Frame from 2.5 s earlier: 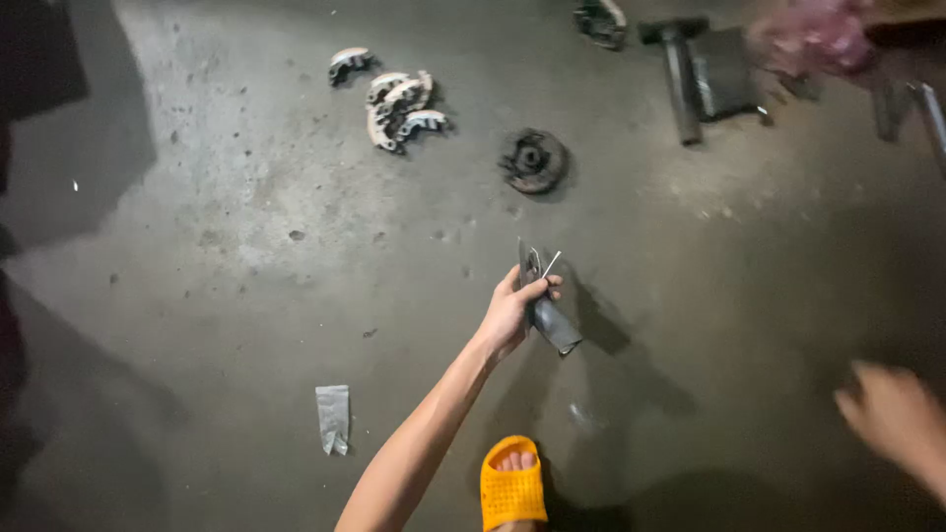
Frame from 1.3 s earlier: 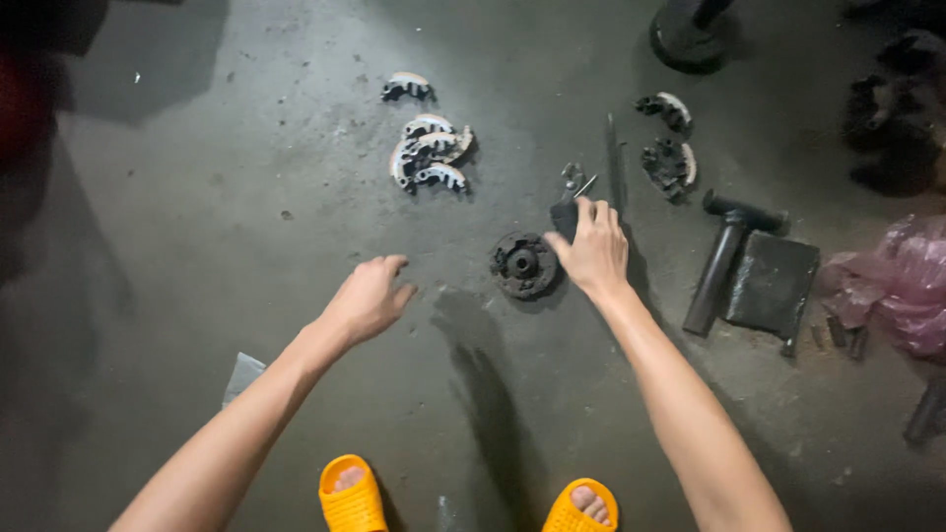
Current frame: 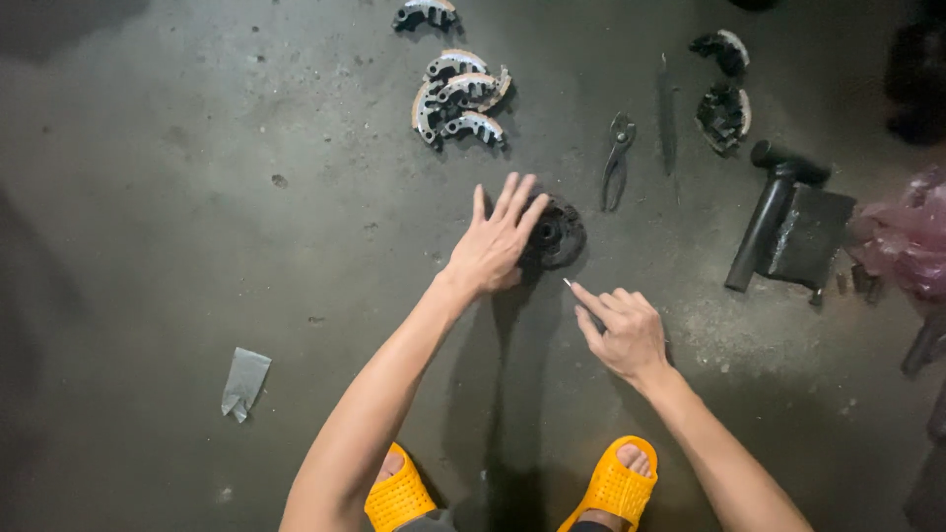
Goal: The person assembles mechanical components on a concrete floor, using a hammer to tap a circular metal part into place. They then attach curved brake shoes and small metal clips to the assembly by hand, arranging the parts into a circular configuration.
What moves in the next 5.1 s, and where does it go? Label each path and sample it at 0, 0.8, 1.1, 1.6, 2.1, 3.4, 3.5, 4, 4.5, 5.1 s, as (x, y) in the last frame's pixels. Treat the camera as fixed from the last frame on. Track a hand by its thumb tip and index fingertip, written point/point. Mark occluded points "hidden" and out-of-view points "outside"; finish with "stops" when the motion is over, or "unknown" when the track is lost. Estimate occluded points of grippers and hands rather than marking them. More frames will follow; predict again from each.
short screwdriver with thick black handle: (594, 306) (623, 263) (621, 242) (602, 271) (606, 276) (612, 273) (611, 272) (608, 272) (601, 256) (620, 265)
left hand: (510, 276)/(541, 197) (534, 273)/(540, 214) (539, 273)/(537, 211) (543, 279)/(540, 214) (539, 254)/(528, 255) (526, 247)/(525, 247) (473, 209)/(475, 208) (539, 277)/(546, 199) (529, 278)/(550, 207) (573, 247)/(563, 236)
right hand: (578, 307)/(575, 290) (567, 291)/(556, 273) (580, 278)/(559, 267) (576, 280)/(567, 272) (593, 281)/(592, 273) (597, 266)/(608, 280) (597, 274)/(608, 275) (601, 263)/(599, 252) (584, 260)/(580, 243) (595, 260)/(586, 249)

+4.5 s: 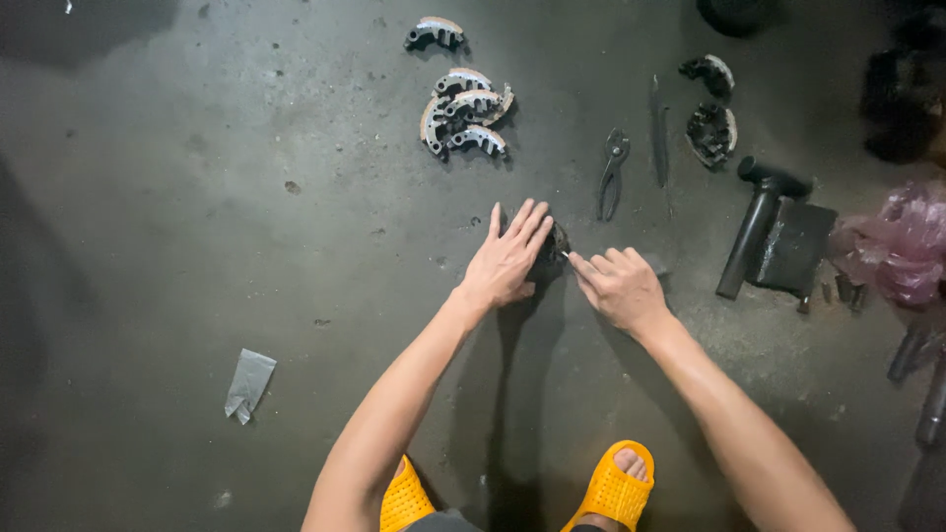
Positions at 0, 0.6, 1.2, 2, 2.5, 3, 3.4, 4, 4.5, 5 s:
round dark clutch plate with hub: (538, 247) (532, 252) (530, 246) (527, 253) (527, 248) (521, 256) (528, 254) (527, 257) (527, 257) (521, 266)
black hammer: (754, 222) (754, 222) (754, 222) (754, 222) (754, 222) (754, 222) (754, 222) (754, 222) (764, 218) (606, 311)
short screwdriver with thick black handle: (594, 267) (608, 275) (611, 283) (593, 292) (582, 285) (592, 287) (591, 304) (629, 239) (631, 255) (631, 255)
left hand: (524, 289)/(546, 220) (569, 262)/(559, 250) (555, 254)/(549, 252) (500, 286)/(541, 227) (541, 288)/(535, 260) (550, 270)/(540, 262) (553, 264)/(547, 257) (495, 253)/(489, 250) (445, 234)/(437, 222) (532, 294)/(505, 228)
right hand: (579, 274)/(574, 256) (589, 273)/(581, 262) (595, 270)/(601, 271) (590, 296)/(594, 288) (561, 279)/(563, 271) (567, 283)/(557, 271) (571, 263)/(568, 260) (613, 224)/(639, 209) (739, 247)/(777, 237) (598, 336)/(606, 308)

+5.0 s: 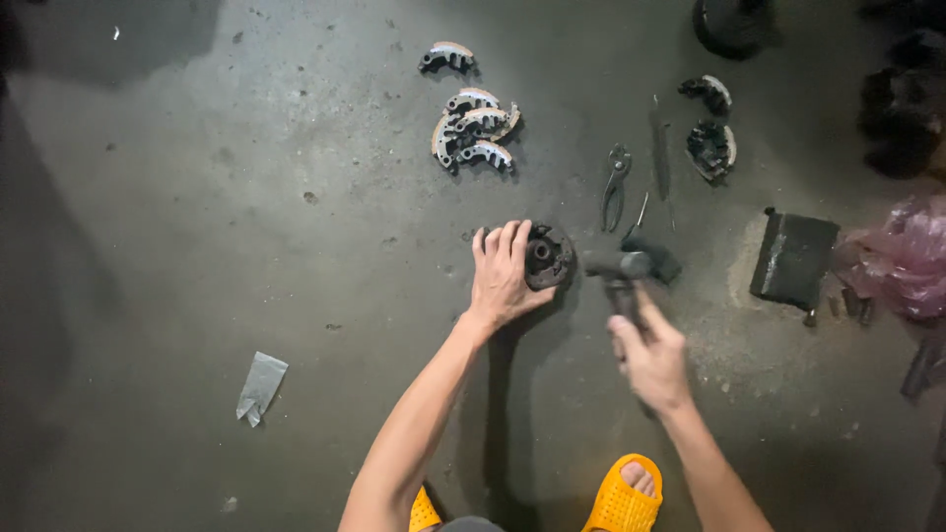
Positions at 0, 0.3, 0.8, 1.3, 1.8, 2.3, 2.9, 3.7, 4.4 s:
round dark clutch plate with hub: (541, 256) (534, 267) (532, 264) (525, 262) (525, 262) (525, 262) (525, 262) (513, 272) (523, 271)
black hammer: (625, 296) (563, 280) (617, 301) (648, 284) (648, 284) (648, 284) (648, 284) (551, 284) (534, 291)
left hand: (552, 284)/(526, 218) (551, 300)/(525, 227) (534, 299)/(517, 231) (475, 283)/(465, 271) (494, 278)/(487, 279) (460, 266)/(463, 259) (450, 228)/(456, 217) (528, 303)/(500, 234) (540, 305)/(505, 227)
right hand: (617, 318)/(625, 293) (568, 311)/(574, 274) (615, 332)/(627, 296) (579, 255)/(584, 243) (565, 247)/(571, 240) (522, 232)/(518, 220) (532, 214)/(541, 206) (557, 320)/(559, 287) (541, 327)/(543, 291)

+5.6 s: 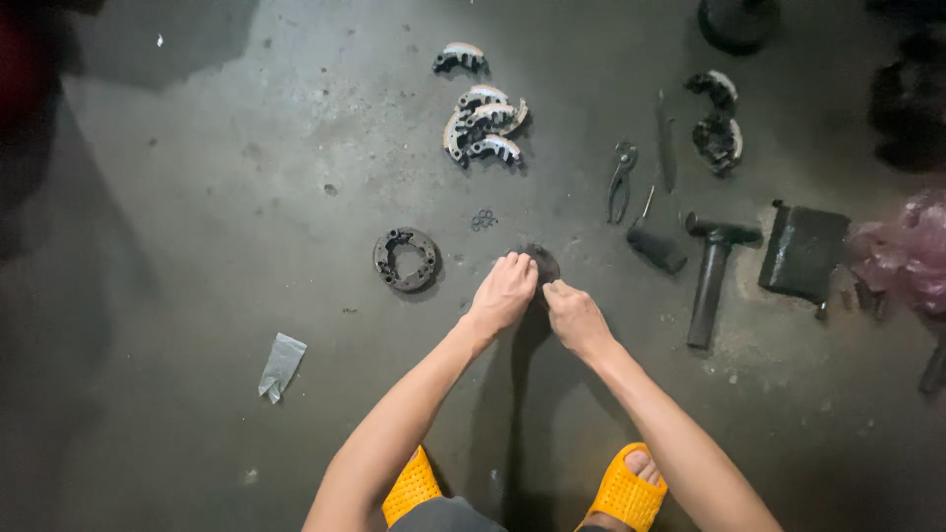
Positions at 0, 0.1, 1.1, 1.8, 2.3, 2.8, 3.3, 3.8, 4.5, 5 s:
round dark clutch plate with hub: (535, 270) (535, 269) (532, 258) (529, 255) (526, 251) (535, 247) (531, 251) (530, 251) (535, 260) (533, 258)
curved silver brake shoe: (495, 146) (495, 146) (495, 146) (495, 146) (495, 146) (495, 146) (495, 146) (565, 147) (568, 277) (552, 290)
dark curved brake shoe with pale lining: (708, 145) (708, 145) (708, 145) (708, 145) (708, 145) (722, 125) (705, 147) stops
left hand: (532, 279)/(529, 262) (532, 275)/(531, 261) (531, 266)/(534, 253) (527, 261)/(531, 250) (516, 257)/(524, 245) (525, 255)/(534, 243) (528, 262)/(533, 247) (529, 262)/(532, 248) (532, 272)/(538, 261) (531, 269)/(534, 257)
right hand: (554, 297)/(547, 291) (557, 296)/(549, 296) (546, 295)/(537, 289) (552, 284)/(543, 280) (597, 250)/(599, 244) (710, 154)/(722, 135) (538, 154)/(551, 130) (583, 143)/(597, 155) (571, 295)/(570, 253) (556, 306)/(555, 269)

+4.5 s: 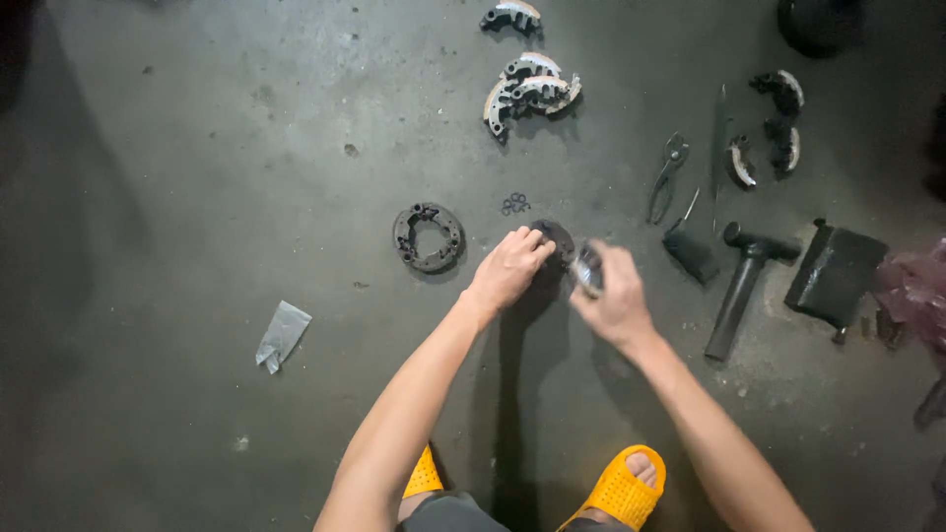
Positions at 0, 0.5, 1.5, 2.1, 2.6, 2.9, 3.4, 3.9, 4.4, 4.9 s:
round dark clutch plate with hub: (547, 247) (544, 244) (538, 218) (539, 218) (538, 221) (537, 221) (535, 233) (551, 233) (543, 234) (536, 232)
curved silver brake shoe: (587, 270) (566, 281) (563, 257) (563, 260) (563, 263) (564, 266) (560, 276) (525, 291) hidden hidden
curved silver brake shoe: (511, 16) (511, 16) (511, 16) (511, 16) (511, 16) outside (630, 141) (596, 264) (570, 252) (582, 257)
curved silver brake shoe: (538, 89) (538, 89) (609, 40) (624, 65) stops
curved silver brake shoe: (532, 65) (532, 65) (532, 65) (509, 42) (603, 56) (604, 90) stops
left hand: (543, 259)/(550, 248) (542, 256)/(547, 244) (540, 225)/(542, 218) (542, 229)/(542, 220) (541, 236)/(541, 223) (541, 241)/(542, 239) (540, 242)/(537, 242) (540, 250)/(556, 215) (542, 250)/(532, 237) (537, 244)/(535, 231)
right hand: (582, 288)/(589, 244) (562, 297)/(567, 259) (584, 72)/(577, 54) (522, 65)/(523, 23) (606, 28)/(606, 29) (501, 8)/outside (597, 162)/(618, 124) (592, 283)/(599, 246) (569, 264)/(570, 232) (494, 99)/(524, 96)

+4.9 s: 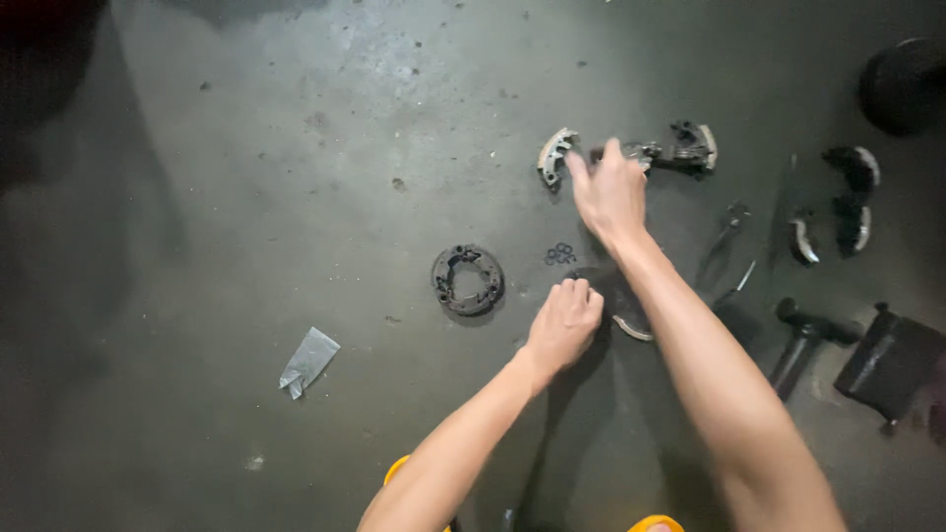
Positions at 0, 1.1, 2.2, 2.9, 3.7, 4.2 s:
round dark clutch plate with hub: (588, 296) (598, 289) (596, 334) (581, 336) (608, 333) (598, 324)
curved silver brake shoe: (631, 325) (635, 323) (573, 387) (559, 388) (613, 387) (626, 350)
curved silver brake shoe: (554, 155) (601, 170) (615, 189) stops
curved silver brake shoe: (698, 145) (698, 145) (675, 331) (610, 338) (613, 306) (603, 298)
curved silver brake shoe: (639, 158) (666, 228) stops
left hand: (587, 308)/(587, 295) (592, 314)/(584, 291) (580, 339)/(585, 331) (572, 336)/(572, 319) (600, 334)/(592, 314) (572, 309)/(572, 282)
right hand: (566, 160)/(596, 160) (592, 179)/(599, 160) (654, 341)/(676, 308) (612, 350)/(606, 323) (640, 324)/(650, 300) (640, 361)/(648, 330)

